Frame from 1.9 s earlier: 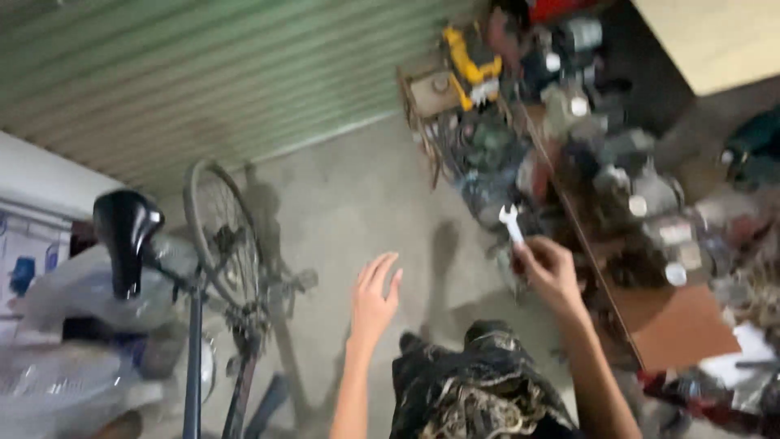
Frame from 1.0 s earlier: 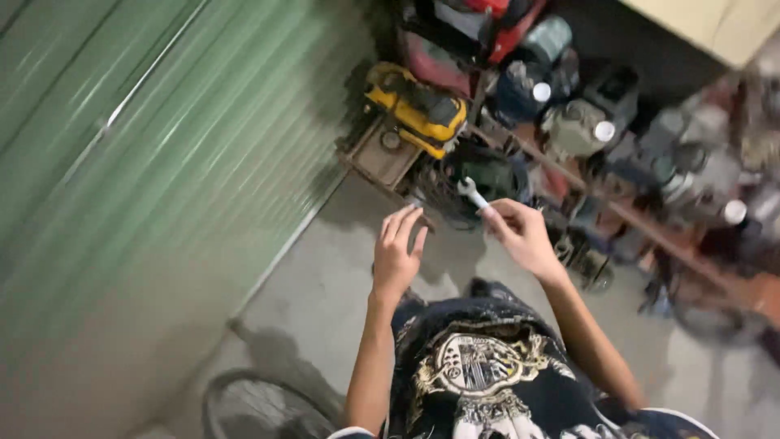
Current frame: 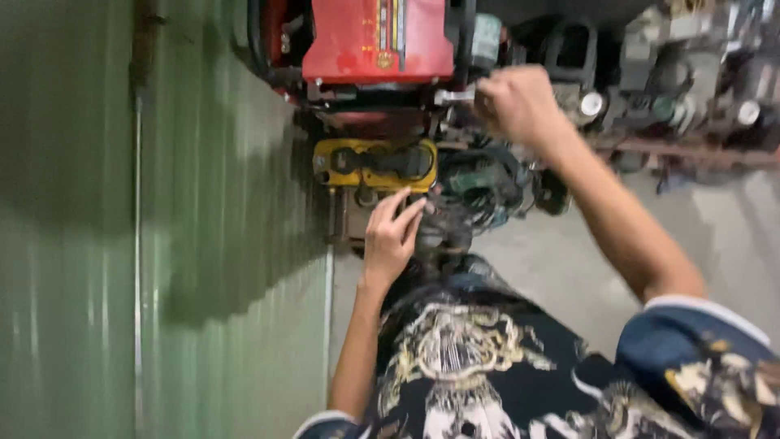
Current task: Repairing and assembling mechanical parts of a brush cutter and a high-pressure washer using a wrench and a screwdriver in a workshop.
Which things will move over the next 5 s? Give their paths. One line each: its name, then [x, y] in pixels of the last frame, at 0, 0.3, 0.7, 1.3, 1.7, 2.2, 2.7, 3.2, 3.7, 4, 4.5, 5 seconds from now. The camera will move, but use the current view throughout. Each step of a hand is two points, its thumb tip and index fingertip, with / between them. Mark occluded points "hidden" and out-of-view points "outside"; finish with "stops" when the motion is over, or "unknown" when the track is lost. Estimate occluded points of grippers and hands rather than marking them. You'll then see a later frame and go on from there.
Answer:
silver combination wrench: [467, 96] [461, 66] [460, 81] [460, 79] [454, 76] [450, 81] [454, 84] [483, 106] [475, 97] [462, 117] [479, 106] [478, 96]
left hand: [417, 211]/[420, 193] [388, 188]/[392, 171] [393, 184]/[396, 168] [401, 146]/[400, 124] [421, 87]/[423, 15] [422, 71]/[427, 13] [418, 66]/[421, 14] [419, 60]/[422, 9] [422, 63]/[416, 10] [420, 64]/[412, 12] stops
right hand: [470, 98]/[487, 95] [476, 67]/[483, 65] [474, 89]/[480, 81] [451, 81]/[482, 80] [448, 80]/[482, 77] [449, 81]/[482, 78] [444, 85]/[478, 89] [485, 106]/[516, 107] [471, 102]/[496, 101] [461, 119]/[470, 131] [477, 111]/[501, 119] [478, 100]/[510, 99]

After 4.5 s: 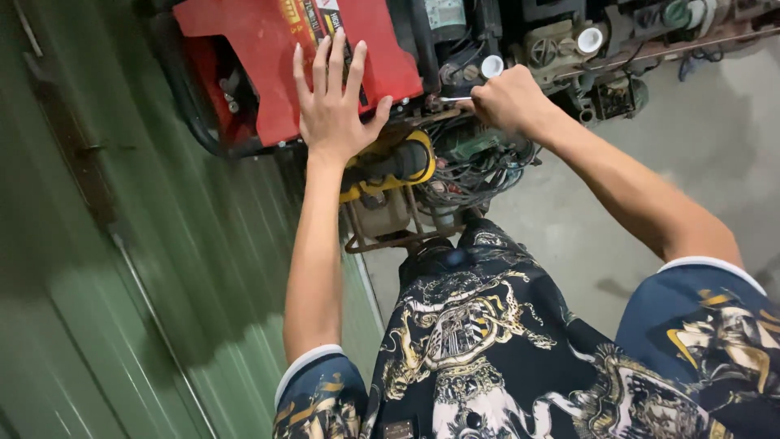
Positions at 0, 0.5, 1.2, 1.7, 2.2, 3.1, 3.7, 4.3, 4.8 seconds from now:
silver combination wrench: [463, 99] [459, 95] [460, 93] [455, 96] [462, 98] [454, 110] [426, 159] [317, 140] [319, 141]
left hand: [387, 93]/[360, 43] [387, 94]/[358, 45] [387, 95]/[358, 45] [387, 96]/[359, 44] [386, 95]/[357, 43] [390, 91]/[360, 42] [348, 88]/[325, 50] [240, 113]/[225, 86] [242, 124]/[231, 92]
right hand: [462, 105]/[491, 105] [461, 101]/[497, 88] [470, 99]/[502, 89] [473, 94]/[486, 90] [464, 111]/[491, 105] [460, 118]/[462, 114] [433, 167]/[438, 157] [329, 145]/[331, 137] [332, 147]/[332, 136]

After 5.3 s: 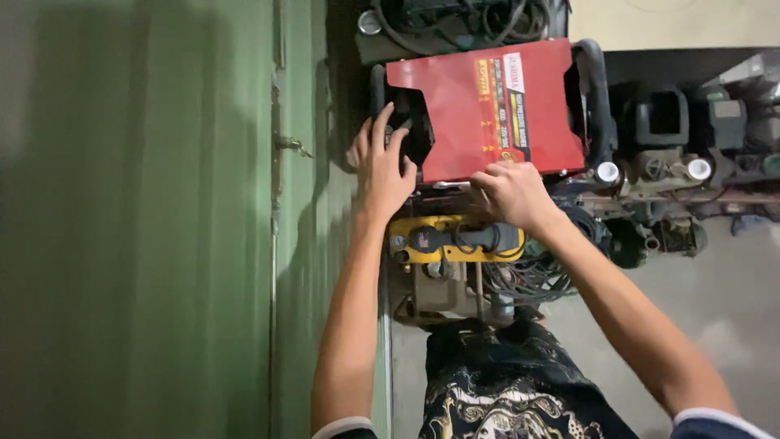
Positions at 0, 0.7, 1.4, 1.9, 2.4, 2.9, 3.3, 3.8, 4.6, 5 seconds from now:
silver combination wrench: [461, 184] [463, 191] [467, 196] [441, 201] [419, 206] [419, 199] [426, 200] [423, 199] stops
left hand: [404, 161]/[403, 133] [403, 162]/[403, 138] [398, 163]/[407, 137] [389, 157]/[404, 131] [383, 172]/[378, 143] [372, 229]/[366, 215] [398, 245]/[397, 235] [413, 257]/[414, 249] [412, 260]/[411, 252] [410, 254]/[406, 241]
right hand: [468, 190]/[481, 189] [470, 198]/[482, 195] [471, 198]/[484, 201] [455, 232]/[460, 226] [433, 222]/[426, 208] [433, 215]/[420, 196] [440, 213]/[425, 197] [433, 219]/[431, 207] stops

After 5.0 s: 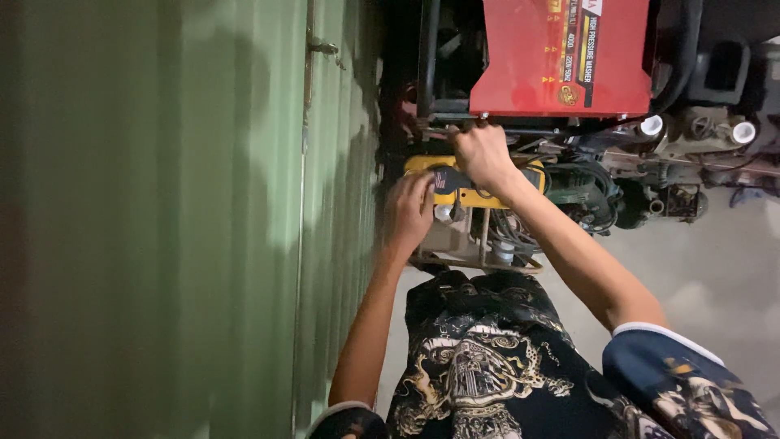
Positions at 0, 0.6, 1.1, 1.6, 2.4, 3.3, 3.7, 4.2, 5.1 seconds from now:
silver combination wrench: [446, 130] [461, 139] [473, 132] [452, 146] [441, 149] [552, 150] [523, 155] [545, 161] [517, 153]
left hand: [432, 188]/[430, 174] [416, 176]/[412, 164] [420, 188]/[420, 177] [434, 192]/[433, 183] [432, 195]/[432, 190] [495, 191]/[494, 188] [492, 196]/[491, 193] [474, 208]/[474, 205] [468, 220]/[466, 216]
right hand: [458, 151]/[458, 141] [458, 154]/[462, 155] [464, 136]/[469, 127] [453, 143]/[460, 147] [440, 157]/[443, 154] [549, 147]/[555, 151] [523, 151]/[518, 159] [546, 158]/[548, 164] [518, 147]/[515, 157]

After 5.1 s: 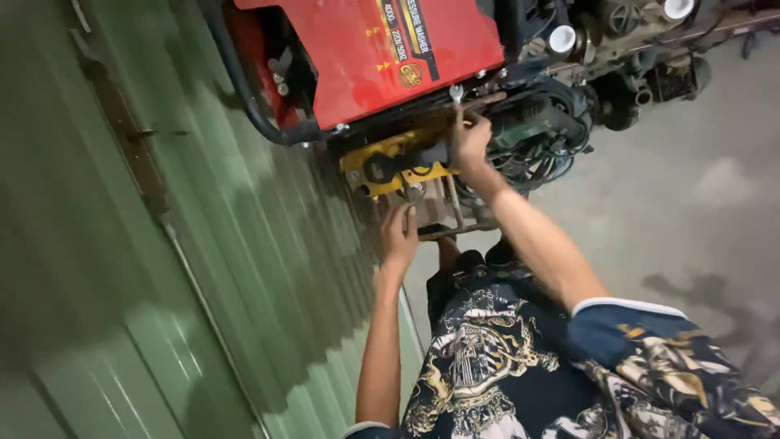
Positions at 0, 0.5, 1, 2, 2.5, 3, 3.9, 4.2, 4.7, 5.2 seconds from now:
silver combination wrench: [458, 110] [464, 104] [445, 120] [477, 91] [476, 98] [460, 110] [474, 170] [578, 235] [775, 276] outside
left hand: [413, 210]/[412, 205] [417, 218]/[416, 215] [426, 225]/[425, 221] [421, 193]/[419, 187] [421, 215]/[420, 210] [416, 225]/[415, 220] [416, 244]/[415, 238] [473, 236]/[473, 228] [735, 202]/[739, 203] outside
right hand: [455, 104]/[459, 114] [465, 101]/[464, 110] [454, 126]/[453, 119] [479, 94]/[483, 79] [475, 101]/[481, 96] [455, 109]/[458, 117] [477, 177]/[478, 171] [576, 237]/[562, 237] outside/[756, 267] outside

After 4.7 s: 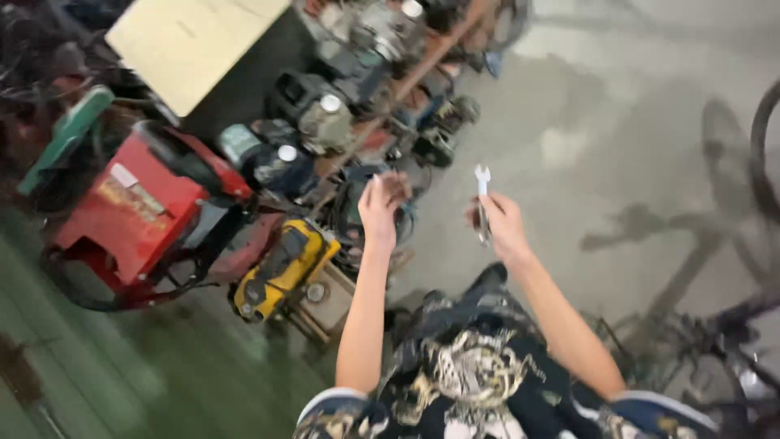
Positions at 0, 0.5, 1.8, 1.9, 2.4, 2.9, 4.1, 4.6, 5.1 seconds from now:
silver combination wrench: [483, 199] [554, 124] [655, 126] [681, 96] outside outside outside outside outside
left hand: [384, 179]/[397, 177] [547, 127]/[554, 140] [689, 151]/[673, 113] [723, 158]/[710, 97] [773, 6]/outside outside outside outside outside
right hand: [482, 193]/[471, 201] [561, 125]/[543, 126] [674, 113]/[660, 121] [688, 89]/[669, 100] outside outside outside outside outside

